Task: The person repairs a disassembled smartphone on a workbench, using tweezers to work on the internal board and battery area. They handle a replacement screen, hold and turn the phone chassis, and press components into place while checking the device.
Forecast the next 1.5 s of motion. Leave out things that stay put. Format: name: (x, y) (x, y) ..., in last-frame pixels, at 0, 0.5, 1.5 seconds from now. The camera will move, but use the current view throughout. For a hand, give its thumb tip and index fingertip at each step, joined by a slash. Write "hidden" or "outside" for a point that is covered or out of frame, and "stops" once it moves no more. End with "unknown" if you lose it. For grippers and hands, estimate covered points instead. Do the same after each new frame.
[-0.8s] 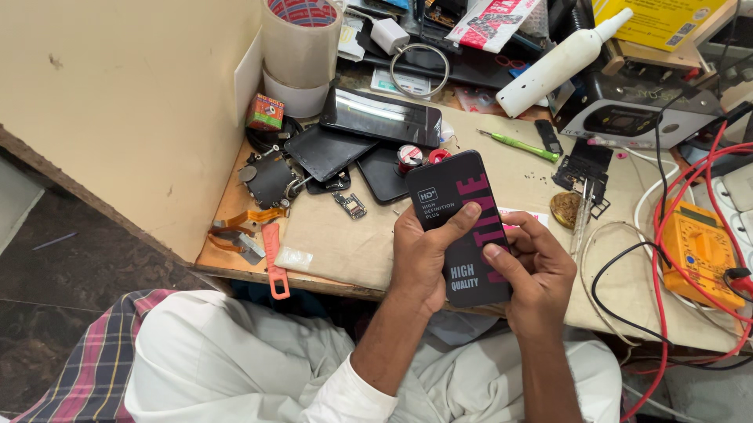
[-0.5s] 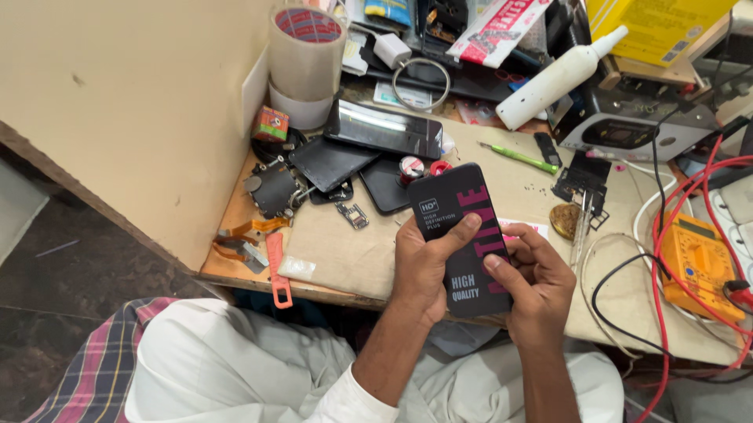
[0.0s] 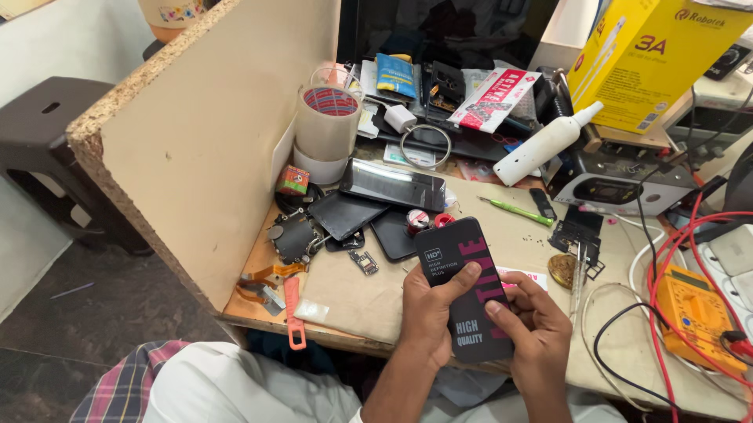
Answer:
black replacement phone screen with pink lettering: (465, 290) (465, 289) (447, 291)
left hand: (476, 267)/(467, 255) (477, 268)/(467, 256) (424, 263)/(429, 244)
right hand: (492, 308)/(502, 276) (492, 309)/(504, 276) outside

